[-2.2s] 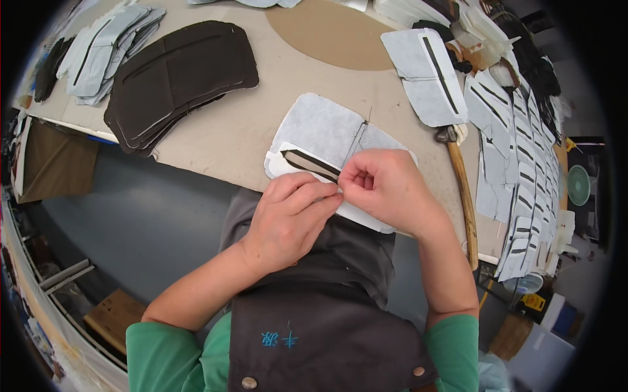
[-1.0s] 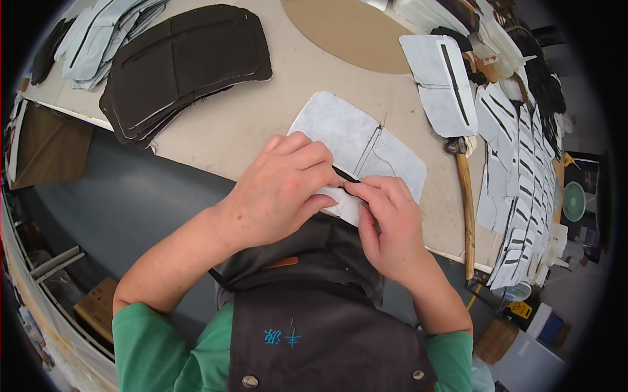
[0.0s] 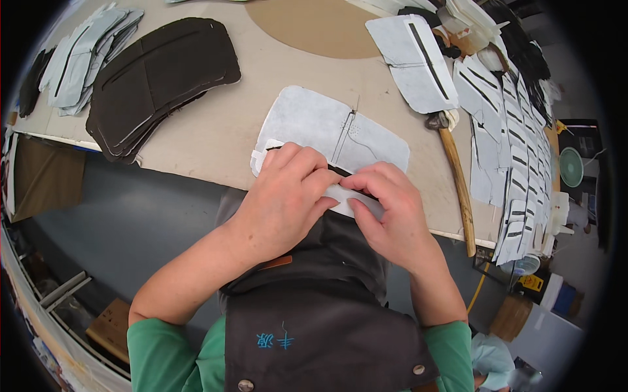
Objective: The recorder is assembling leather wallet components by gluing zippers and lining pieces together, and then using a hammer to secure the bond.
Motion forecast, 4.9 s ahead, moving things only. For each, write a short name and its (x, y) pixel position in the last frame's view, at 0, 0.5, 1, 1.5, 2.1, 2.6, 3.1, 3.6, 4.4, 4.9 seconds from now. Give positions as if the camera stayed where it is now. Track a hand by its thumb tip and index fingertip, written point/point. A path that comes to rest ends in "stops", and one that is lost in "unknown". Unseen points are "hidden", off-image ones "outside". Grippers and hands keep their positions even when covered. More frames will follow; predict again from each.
dark leather panel with white backing and zipper slot: (332, 152) (333, 153) (333, 154) (318, 134) (320, 134) (321, 134) (314, 127) (319, 131) (315, 130) (313, 130)
wooden-handled hammer: (458, 174) (458, 174) (458, 174) (458, 174) (458, 174) (458, 174) (458, 174) (458, 174) (363, 178) (377, 167)
left hand: (327, 204)/(338, 182) (322, 209)/(333, 187) (316, 195)/(330, 172) (317, 183)/(332, 175) (313, 198)/(344, 187) (274, 167)/(278, 158) (296, 175)/(297, 164) (300, 173)/(303, 160) (299, 175)/(290, 163) (295, 173)/(289, 164)
right hand: (355, 202)/(350, 185) (358, 211)/(345, 190) (378, 205)/(371, 195) (364, 198)/(351, 184) (365, 203)/(356, 184) (350, 182)/(347, 154) (328, 178)/(306, 153) (459, 173)/(473, 163) (392, 192)/(387, 199) (380, 188)/(389, 201)

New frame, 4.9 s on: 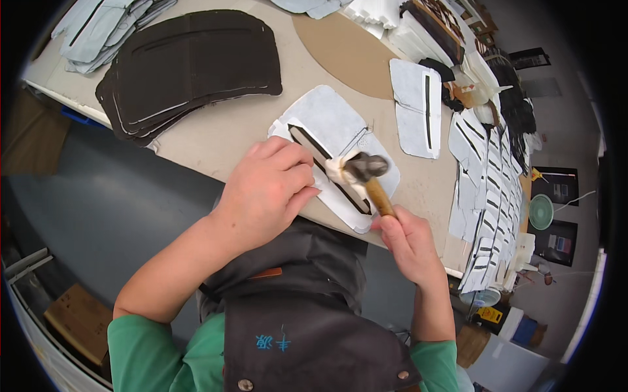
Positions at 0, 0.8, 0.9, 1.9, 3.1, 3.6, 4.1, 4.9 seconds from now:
wooden-handled hammer: (381, 199) (407, 191) (421, 196) (380, 169) (437, 210) stops
left hand: (309, 192)/(307, 183) (311, 165)/(322, 155) (309, 165)/(320, 154) (281, 144)/(286, 139) (270, 143)/(286, 136) (275, 153)/(276, 141) (277, 153)/(284, 136) (298, 180)/(324, 163)
right hand: (380, 217)/(383, 228) (391, 217)/(395, 218) (397, 220)/(400, 221) (383, 190)/(388, 201) (322, 198)/(325, 175) (306, 175)/(305, 141) (325, 145)/(327, 117) (369, 194)/(367, 181)

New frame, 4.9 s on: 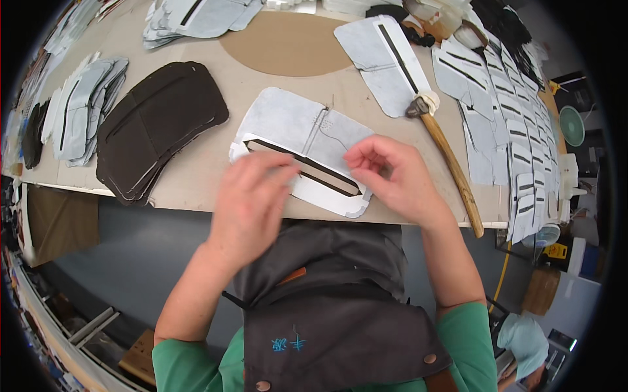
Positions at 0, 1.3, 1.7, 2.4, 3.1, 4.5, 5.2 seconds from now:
dark leather panel with white backing and zipper slot: (304, 150) (318, 158) (317, 148) (320, 156) (321, 159) (155, 125) (155, 125)
left hand: (275, 186)/(288, 162) (231, 133)/(245, 141) (239, 119)/(255, 129) (241, 133)/(260, 126) (273, 138)/(272, 133) (380, 188)/(379, 161) (381, 195)/(384, 170)
right hand: (355, 172)/(348, 160) (372, 99)/(367, 99) (373, 100)/(360, 95) (364, 140)/(359, 110) (377, 134)/(374, 112) (463, 146)/(470, 132) (463, 161)/(466, 138)

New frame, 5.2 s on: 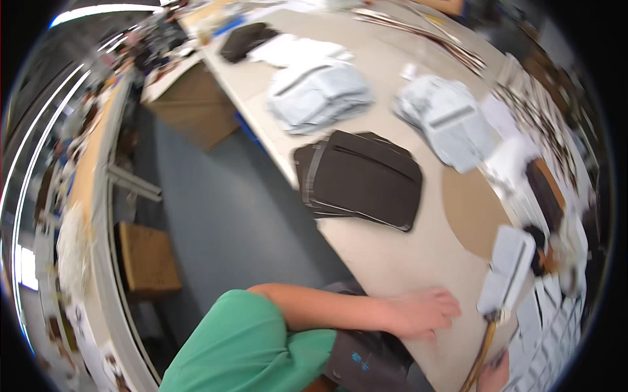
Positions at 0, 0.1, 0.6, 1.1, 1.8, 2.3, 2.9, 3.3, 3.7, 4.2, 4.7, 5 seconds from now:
dark leather panel with white backing and zipper slot: hidden hidden (508, 358) (517, 368) (435, 306) (425, 296) (428, 296) (427, 300) (424, 291) (418, 290) stops
left hand: (428, 340)/(444, 328) (423, 335)/(441, 323) (415, 320)/(434, 313) (410, 315)/(430, 309) (419, 275)/(429, 267) (404, 305)/(421, 298) (408, 319)/(427, 309) (415, 323)/(437, 310) (419, 323)/(440, 307) (414, 323)/(434, 308) stops
right hand: (487, 358)/(503, 344) (483, 369)/(502, 348) (484, 369)/(498, 353) (514, 383)/(526, 375) (454, 289)/(470, 278) (445, 280)/(446, 278) (448, 280)/(448, 280) (444, 303)/(450, 295) (440, 302)/(441, 295) (435, 306)/(439, 304) (436, 299)/(439, 299) (432, 301)/(436, 298)

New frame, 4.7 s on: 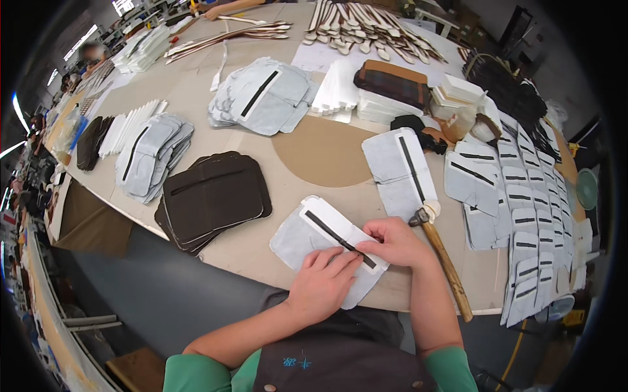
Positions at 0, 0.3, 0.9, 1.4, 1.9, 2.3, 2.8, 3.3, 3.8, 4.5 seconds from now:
dark leather panel with white backing and zipper slot: (331, 250) (327, 250) (331, 248) (348, 258) (333, 249) (335, 252) (337, 252) (332, 256) stops
left hand: (352, 280)/(362, 257) (349, 281)/(360, 261) (357, 281)/(367, 262) (359, 281)/(368, 260) (357, 282)/(367, 261) (352, 281)/(363, 258) (365, 272)/(366, 263) (360, 267)/(363, 257) (359, 267)/(360, 262) (347, 262)/(351, 257)
right hand: (357, 247)/(362, 245) (356, 250)/(359, 245) (361, 246)/(363, 248) (421, 224)/(425, 227) (385, 224)/(387, 212) (363, 244)/(368, 245) (365, 237)/(372, 237) (387, 262)/(376, 258) (383, 262)/(380, 264) (391, 267)/(383, 269)

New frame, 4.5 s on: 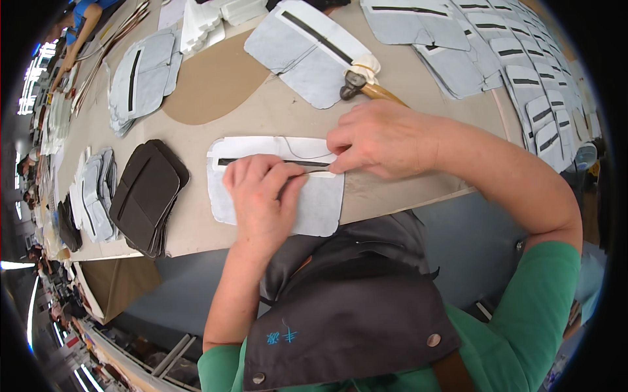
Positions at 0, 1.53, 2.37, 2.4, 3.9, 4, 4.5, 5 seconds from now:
dark leather panel with white backing and zipper slot: (277, 185) (324, 200) (325, 199) (325, 199) (277, 204) stops
left hand: (299, 181)/(298, 175) (258, 213)/(277, 212) (260, 229)/(275, 221) (261, 231)/(274, 221) (253, 203)/(247, 189) (267, 201)/(264, 186) (294, 203)/(279, 182) (294, 205)/(282, 189)
right hand: (352, 164)/(344, 170) (293, 211)/(298, 205) (296, 205)/(298, 201) (297, 204)/(299, 201) (293, 186)/(279, 182) (292, 184)/(278, 180) (303, 186)/(295, 178) (311, 187)/(296, 185)

